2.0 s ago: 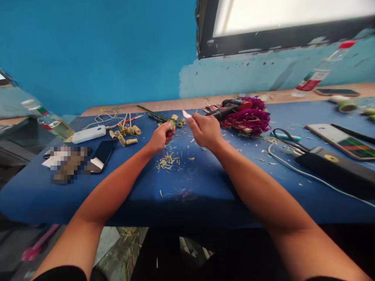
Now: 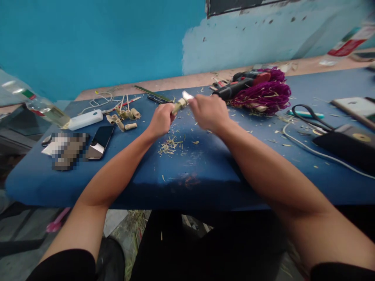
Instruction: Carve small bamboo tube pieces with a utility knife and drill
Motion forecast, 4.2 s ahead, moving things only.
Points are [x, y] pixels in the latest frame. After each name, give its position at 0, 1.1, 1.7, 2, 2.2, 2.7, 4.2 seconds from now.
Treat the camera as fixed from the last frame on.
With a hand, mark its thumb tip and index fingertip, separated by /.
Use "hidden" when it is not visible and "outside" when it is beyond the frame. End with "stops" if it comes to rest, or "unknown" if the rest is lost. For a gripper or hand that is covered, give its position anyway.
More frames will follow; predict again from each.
short bamboo tube piece: [179, 105] [176, 116] [178, 99] [178, 98] [174, 97] [181, 97] [181, 96]
utility knife with orange-red handle: [192, 100] [211, 88] [197, 102] [196, 104] [192, 100] [188, 107] [187, 106]
left hand: [176, 105]/[169, 116] [176, 108]/[165, 121] [182, 98]/[179, 108] [182, 98]/[179, 102] [177, 96]/[177, 101] [177, 99]/[181, 103] [177, 97]/[176, 101]
right hand: [196, 96]/[201, 106] [203, 89]/[208, 102] [180, 105]/[188, 106] [180, 104]/[195, 109] [186, 102]/[198, 112] [184, 109]/[194, 115] [184, 107]/[194, 112]

